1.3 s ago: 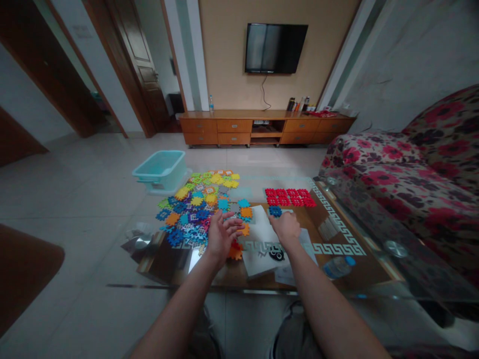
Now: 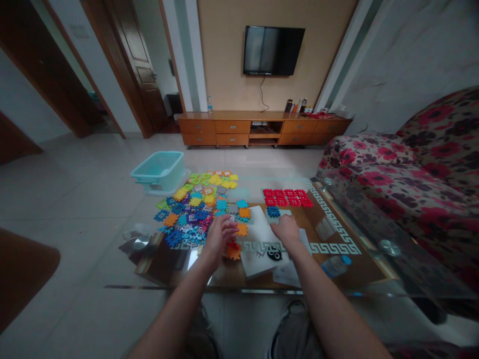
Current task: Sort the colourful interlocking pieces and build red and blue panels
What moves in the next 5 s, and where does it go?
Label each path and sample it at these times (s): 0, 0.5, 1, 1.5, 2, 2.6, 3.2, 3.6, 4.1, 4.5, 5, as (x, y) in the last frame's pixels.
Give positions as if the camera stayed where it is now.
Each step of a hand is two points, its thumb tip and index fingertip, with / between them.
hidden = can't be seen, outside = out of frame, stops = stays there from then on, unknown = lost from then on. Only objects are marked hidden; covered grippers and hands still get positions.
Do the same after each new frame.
blue interlocking square piece: hidden (219, 231) (219, 231) (219, 231) (218, 231) (251, 229) (252, 223) (259, 216) stops
left hand: (226, 216)/(230, 218) (219, 233)/(217, 225) (218, 235)/(214, 226) (217, 237)/(215, 227) (220, 228)/(220, 231) (254, 232)/(252, 228) (250, 227)/(243, 224) (217, 217)/(215, 213) (169, 246)/(161, 238) (176, 241)/(168, 238) (176, 239)/(174, 233)
right hand: (274, 224)/(280, 222) (270, 236)/(274, 240) (267, 239)/(272, 241) (264, 241)/(269, 242) (263, 241)/(268, 240) (254, 220)/(251, 230) (257, 217)/(256, 224) (265, 213)/(265, 219) (269, 212)/(269, 218) stops

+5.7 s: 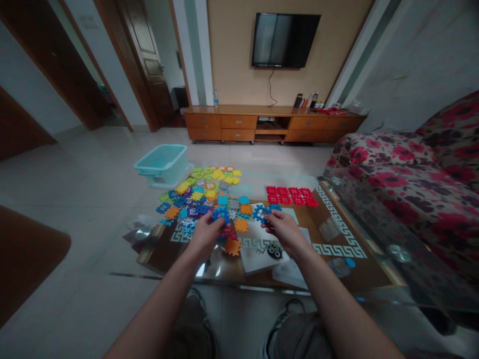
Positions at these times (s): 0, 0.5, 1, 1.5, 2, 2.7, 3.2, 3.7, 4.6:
blue interlocking square piece: (260, 212) (254, 218) (254, 219) (253, 218) (254, 219) (252, 223) (253, 224) (254, 222) (246, 243)
dark blue interlocking square piece: (220, 215) (238, 218) (243, 219) (248, 220) (242, 219) (218, 224) (214, 229) stops
blue interlocking square piece: (163, 207) (163, 207) (163, 207) (163, 207) (163, 207) (163, 207) (163, 207) (159, 210) (153, 214)
left hand: (229, 218)/(222, 218) (241, 219)/(238, 223) (236, 218)/(241, 219) (243, 221)/(247, 220) (236, 217)/(241, 217) (218, 228)/(217, 219) (176, 210)/(169, 205) (159, 218)/(158, 214) (157, 216)/(151, 212)
right hand: (263, 216)/(264, 216) (257, 221)/(258, 211) (258, 220)/(260, 211) (255, 220)/(257, 211) (256, 222)/(259, 214) (255, 224)/(258, 217) (256, 224)/(259, 217) (256, 222)/(259, 216) (253, 243)/(248, 235)

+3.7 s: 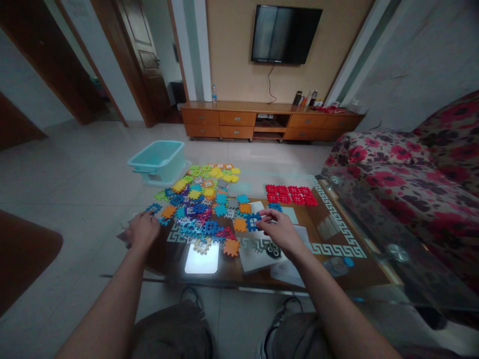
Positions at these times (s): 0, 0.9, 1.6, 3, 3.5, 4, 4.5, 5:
blue interlocking square piece: (253, 221) (245, 244) (249, 223) (250, 220) (247, 221) (245, 225) stops
blue interlocking square piece: (153, 209) (147, 214) (221, 218) (241, 222) (249, 224) (247, 227) stops
left hand: (154, 217)/(153, 213) (151, 215)/(145, 211) (223, 222)/(221, 219) (239, 226)/(238, 221) (245, 226)/(246, 224) (246, 231)/(240, 223) stops
right hand: (256, 222)/(258, 216) (252, 244)/(247, 236) (252, 225)/(253, 219) (254, 221)/(258, 215) (251, 223)/(252, 216) (248, 225)/(246, 219) (247, 237)/(243, 213) (247, 237)/(241, 218)

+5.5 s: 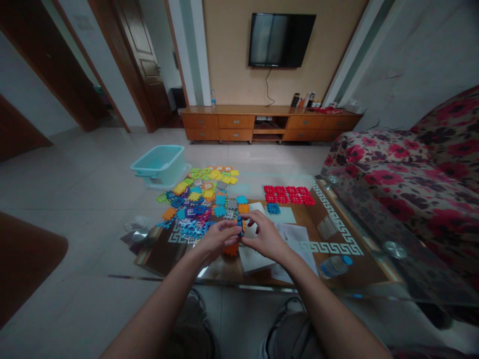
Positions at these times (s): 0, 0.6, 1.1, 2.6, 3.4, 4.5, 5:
blue interlocking square piece: (242, 226) (240, 226) (241, 226) (240, 237) (237, 228) (234, 219) (234, 219)
blue interlocking square piece: (240, 226) (238, 226) (240, 226) (238, 238) (235, 229) (233, 220) (233, 220)
left hand: (242, 228)/(236, 225) (239, 225)/(234, 223) (239, 226)/(237, 225) (238, 232)/(235, 239) (233, 221)/(232, 227) (228, 215)/(228, 219) (228, 216)/(229, 220)
right hand: (245, 237)/(238, 218) (243, 236)/(240, 215) (244, 236)/(239, 217) (242, 247)/(238, 234) (240, 240)/(238, 218) (237, 231)/(240, 224) (237, 231)/(241, 223)

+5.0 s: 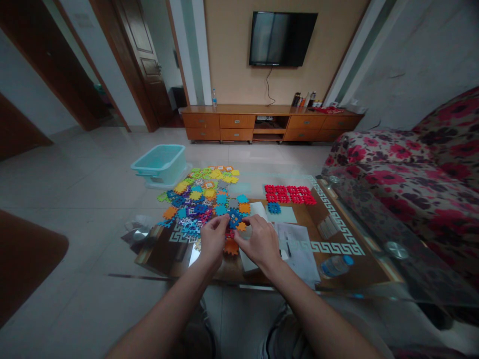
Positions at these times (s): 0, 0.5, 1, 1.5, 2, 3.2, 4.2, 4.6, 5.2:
blue interlocking square piece: (235, 218) (235, 218) (235, 218) (235, 218) (236, 218) (292, 207) (287, 209) stops
blue interlocking square piece: (234, 219) (234, 219) (234, 219) (235, 219) (235, 219) (292, 208) (287, 210) stops
left hand: (230, 215)/(230, 219) (230, 215)/(230, 219) (230, 216)/(230, 220) (230, 215)/(231, 220) (223, 212)/(227, 218) stops
right hand: (238, 230)/(242, 223) (239, 230)/(242, 223) (238, 231)/(242, 224) (239, 230)/(243, 224) (241, 229)/(245, 222) (291, 213)/(299, 213) (286, 214)/(293, 216) stops

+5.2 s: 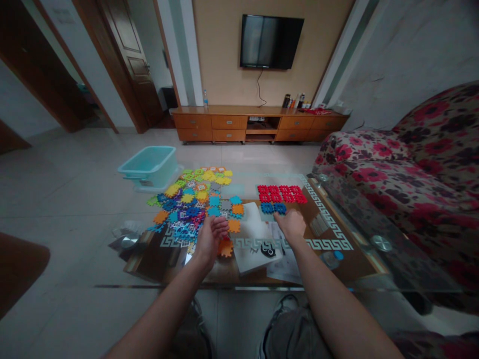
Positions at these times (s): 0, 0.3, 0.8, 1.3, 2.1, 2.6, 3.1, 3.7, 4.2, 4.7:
left hand: (215, 216)/(223, 219) (215, 216)/(223, 220) (215, 217)/(224, 220) (215, 217)/(224, 220) (216, 218)/(225, 220) (216, 217)/(225, 220) (216, 217)/(225, 221) (216, 218)/(225, 221) (222, 223)/(221, 223) (182, 214)/(174, 209)
right hand: (278, 213)/(286, 215) (278, 213)/(287, 215) (277, 213)/(287, 215) (277, 213)/(286, 215) (277, 213)/(286, 216) (277, 213)/(286, 215) (277, 214)/(286, 215) (282, 215)/(287, 215) (279, 224)/(277, 224) (261, 229)/(258, 232)

